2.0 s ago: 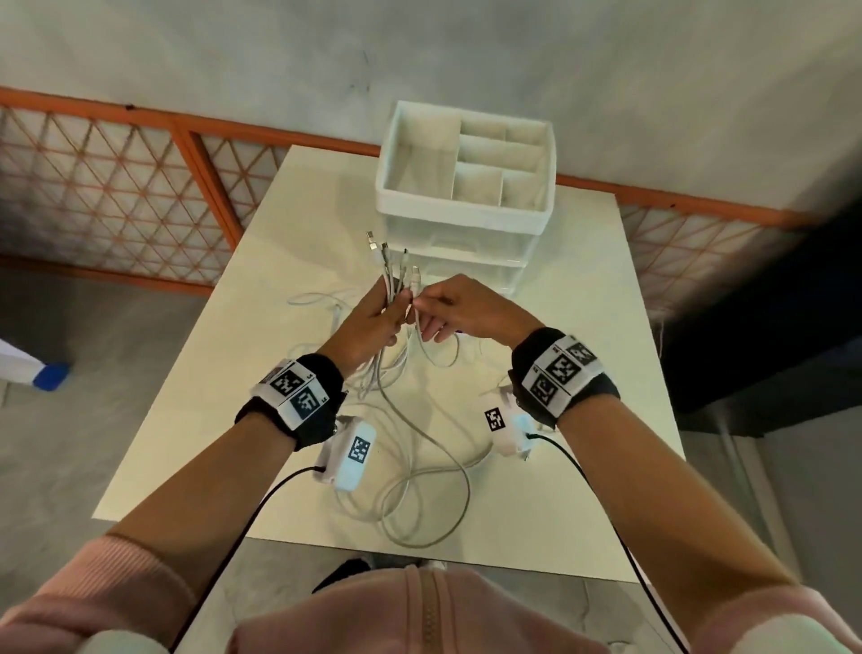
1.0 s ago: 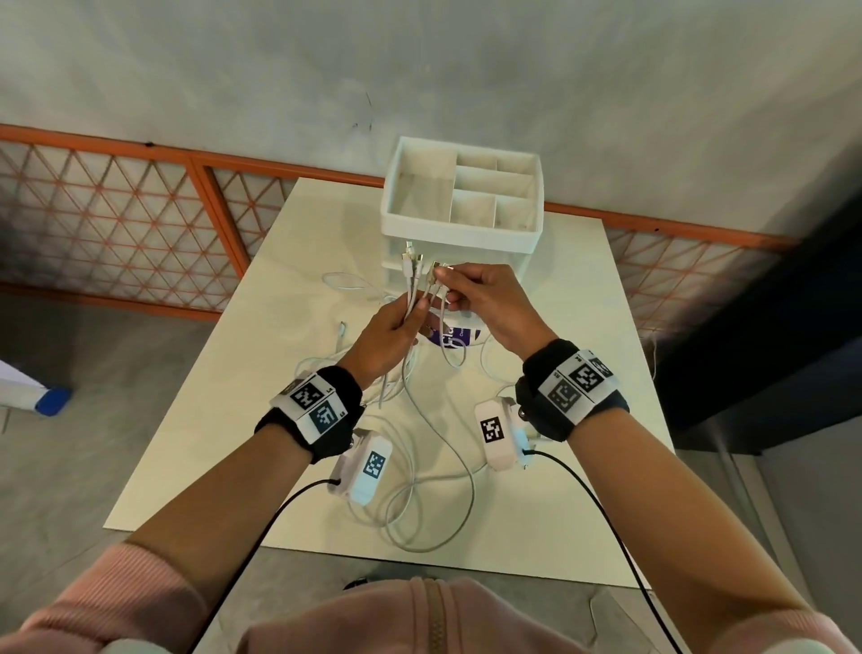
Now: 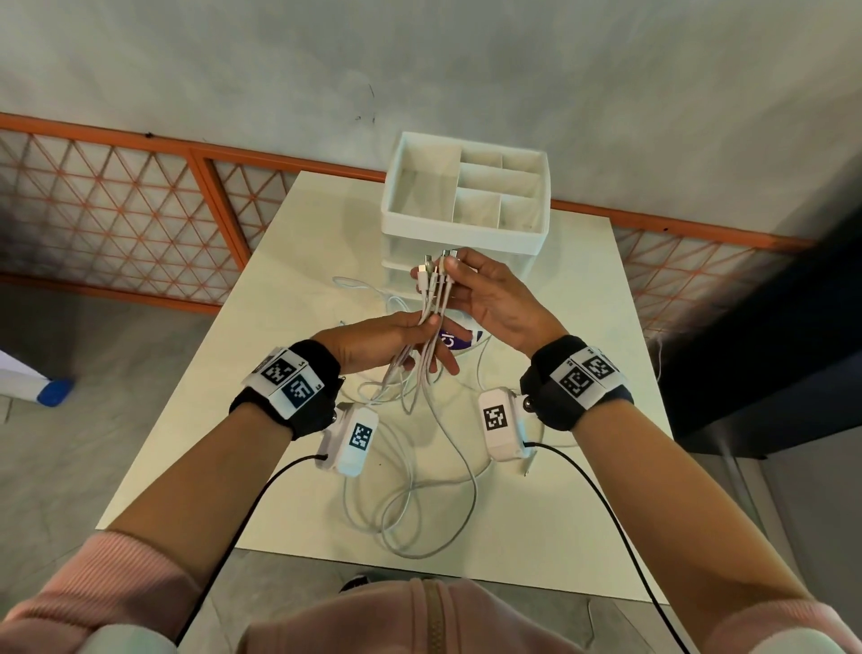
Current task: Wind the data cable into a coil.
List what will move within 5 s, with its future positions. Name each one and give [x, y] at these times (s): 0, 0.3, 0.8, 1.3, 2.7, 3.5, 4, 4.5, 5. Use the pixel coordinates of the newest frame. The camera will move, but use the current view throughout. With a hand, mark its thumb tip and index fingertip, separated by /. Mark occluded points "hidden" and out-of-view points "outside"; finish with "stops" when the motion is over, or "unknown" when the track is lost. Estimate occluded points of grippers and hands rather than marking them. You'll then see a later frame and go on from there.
bundle of white data cables: [415, 375] [400, 367] [399, 364] [399, 366] [402, 376] [399, 363] [393, 363] [391, 359] [388, 355]
left hand: [443, 315]/[470, 336] [438, 307]/[458, 335] [436, 301]/[456, 329] [433, 292]/[440, 318] [443, 304]/[447, 312] [429, 278]/[432, 293] [430, 289]/[430, 308] [418, 277]/[420, 296] [415, 274]/[425, 283]
right hand: [444, 263]/[430, 268] [442, 253]/[432, 258] [437, 253]/[417, 245] [417, 254]/[413, 250] [414, 260]/[412, 254] [423, 259]/[422, 226] [416, 260]/[406, 240] [416, 264]/[414, 233] [410, 257]/[441, 219]

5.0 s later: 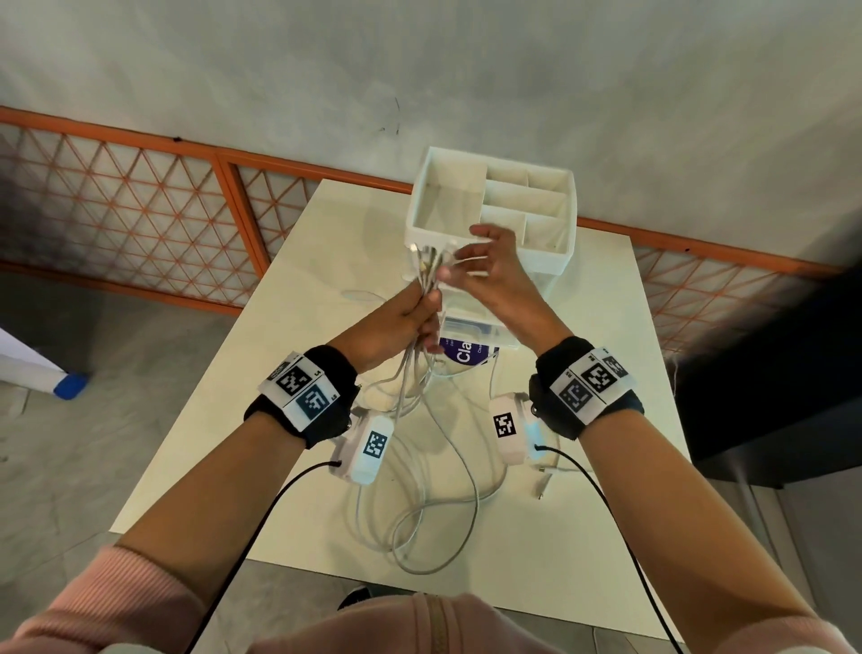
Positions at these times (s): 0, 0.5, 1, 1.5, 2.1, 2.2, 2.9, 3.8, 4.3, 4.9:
bundle of white data cables: [409, 373] [396, 326] [436, 341] [453, 289] [448, 273] [452, 284] [465, 320] [460, 297] [428, 346] [457, 325]
left hand: [439, 292]/[450, 302] [339, 180]/[346, 211] [428, 367]/[408, 347] [405, 246]/[393, 256] [381, 192]/[367, 201] [395, 204]/[379, 206] [439, 261]/[424, 258] [349, 262]/[334, 281] [360, 277]/[334, 287] [448, 291]/[452, 292]
right hand: [436, 276]/[468, 238] [389, 349]/[411, 367] [430, 347]/[456, 359] [456, 297]/[463, 308] [473, 318]/[485, 352] [467, 338]/[477, 365] [444, 293]/[457, 298] [506, 290]/[526, 343] [511, 295]/[538, 312] [465, 250]/[462, 289]

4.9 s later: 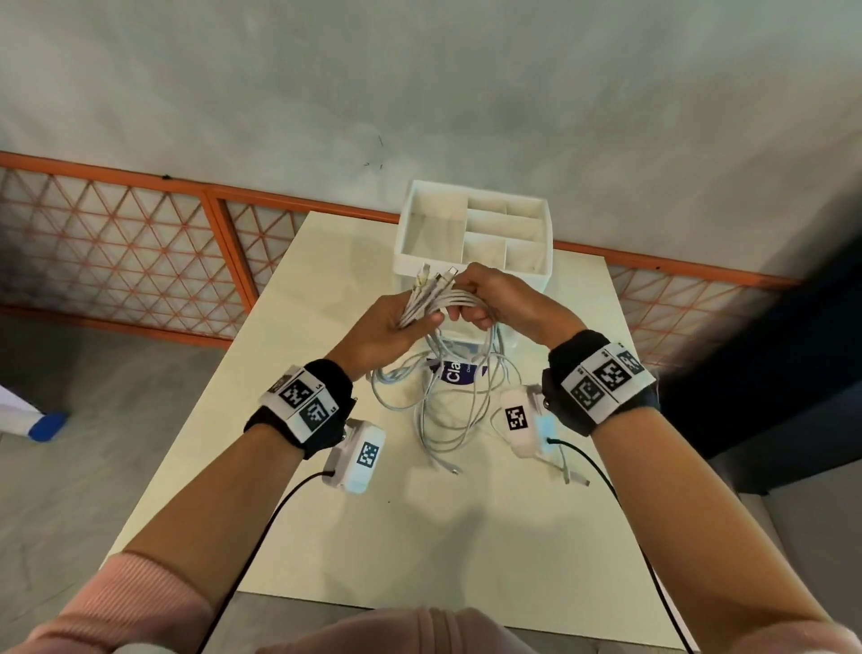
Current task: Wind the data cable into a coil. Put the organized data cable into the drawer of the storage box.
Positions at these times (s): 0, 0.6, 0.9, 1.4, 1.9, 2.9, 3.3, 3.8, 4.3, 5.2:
bundle of white data cables: [447, 344] [452, 265] [430, 293] [433, 394] [386, 356] [482, 362] [479, 367] [461, 360] [448, 361] [411, 355]
left hand: [438, 312]/[441, 313] [371, 219]/[367, 237] [339, 266]/[328, 281] [356, 397]/[347, 373] [407, 241]/[380, 273] [416, 287]/[413, 346] [446, 294]/[449, 334] [410, 270]/[414, 302] [449, 305]/[454, 327] [332, 247]/[348, 268]
right hand: [452, 273]/[450, 309] [485, 343]/[512, 371] [515, 343]/[551, 354] [515, 438]/[524, 407] [365, 382]/[358, 384] [468, 266]/[498, 291] [474, 266]/[493, 292] [470, 302]/[462, 333] [441, 287]/[431, 307] [434, 378]/[432, 412]

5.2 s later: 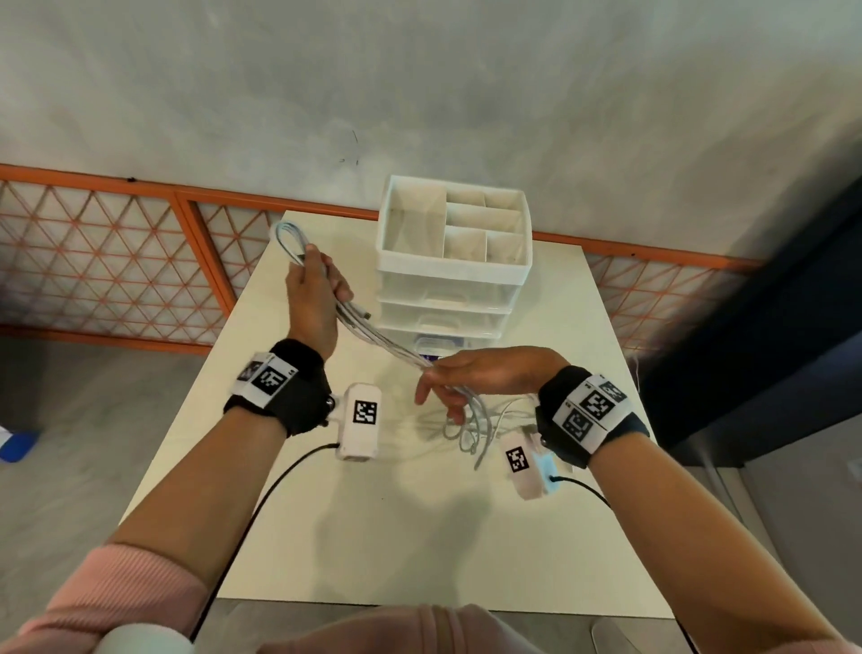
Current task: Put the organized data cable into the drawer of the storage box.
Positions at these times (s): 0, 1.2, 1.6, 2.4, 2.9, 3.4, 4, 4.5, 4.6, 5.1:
bundle of white data cables: [397, 351] [428, 314] [435, 318] [454, 349] [431, 305] [428, 323] [379, 294] [362, 283] [363, 284] [365, 292]
left hand: [312, 246]/[330, 266] [438, 274]/[440, 319] [443, 292]/[452, 330] [493, 340]/[462, 367] [441, 297]/[425, 328] [446, 294]/[456, 314] [394, 260]/[408, 291] [362, 245]/[366, 256] [365, 247]/[373, 266] [362, 246]/[370, 269]
right hand: [422, 372]/[421, 406] [427, 308]/[449, 268] [457, 283]/[465, 321] [452, 285]/[471, 264] [491, 276]/[463, 301] [445, 272]/[419, 298] [438, 299]/[437, 325] [391, 322]/[372, 305] [391, 331]/[370, 302] [404, 371]/[367, 309]

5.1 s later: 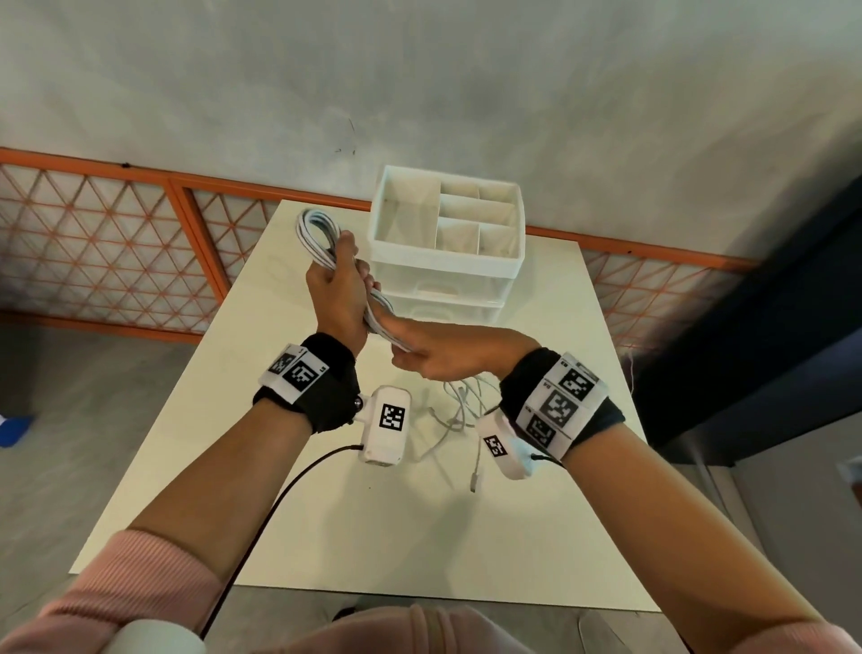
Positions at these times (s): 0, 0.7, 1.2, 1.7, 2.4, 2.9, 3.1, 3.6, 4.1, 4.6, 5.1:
bundle of white data cables: [353, 281] [366, 282] [408, 278] [421, 306] [429, 352] [442, 352] [437, 350] [406, 320] [402, 302] [410, 302] [416, 317]
left hand: [351, 235]/[359, 258] [378, 231]/[379, 255] [426, 244]/[438, 275] [448, 280]/[444, 320] [454, 303]/[450, 351] [486, 347]/[461, 359] [471, 333]/[454, 361] [430, 292]/[424, 330] [423, 262]/[426, 315] [430, 273]/[441, 307] [446, 303]/[456, 324]
right hand: [390, 361]/[355, 298] [414, 343]/[404, 341] [421, 311]/[446, 263] [417, 337]/[453, 260] [440, 297]/[468, 321] [443, 268]/[460, 257] [443, 257]/[466, 265] [472, 259]/[485, 307] [431, 262]/[418, 324] [432, 257]/[425, 313] [433, 274]/[437, 323]

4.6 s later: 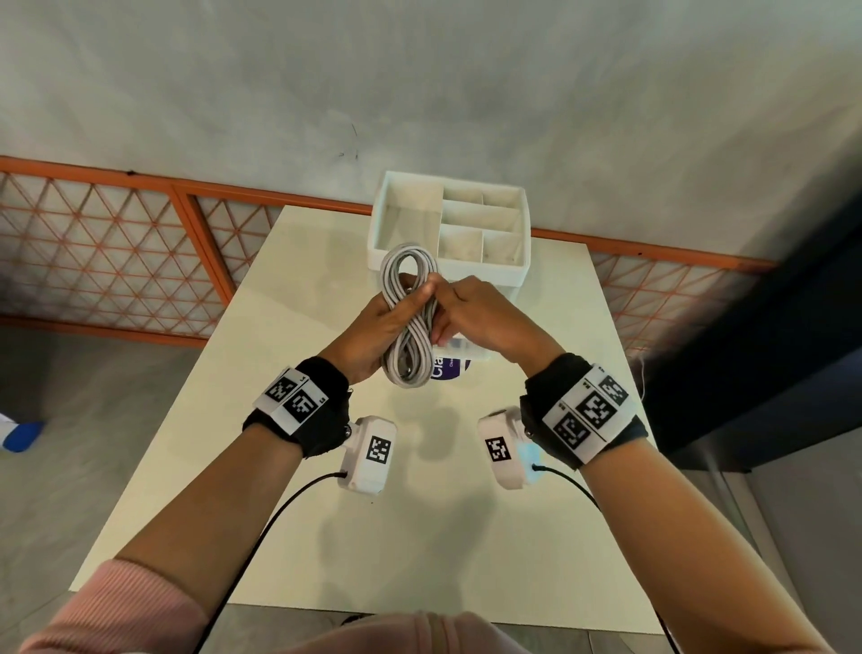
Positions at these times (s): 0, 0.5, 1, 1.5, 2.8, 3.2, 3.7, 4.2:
bundle of white data cables: [409, 316] [417, 331] [430, 316] [440, 309] [453, 391] [451, 398] [462, 370] [497, 361]
left hand: [430, 285]/[442, 320] [446, 317]/[458, 337] [463, 311]/[461, 314] [475, 302]/[476, 301] [437, 304]/[433, 335] [438, 319]/[434, 350] [436, 308]/[460, 335] [423, 314]/[439, 333]
right hand: [432, 269]/[426, 326] [434, 287]/[438, 337] [416, 374]/[403, 362] [416, 374]/[404, 331] [452, 436]/[468, 419] [442, 439]/[445, 433] [443, 386]/[466, 401] [478, 377]/[498, 388]

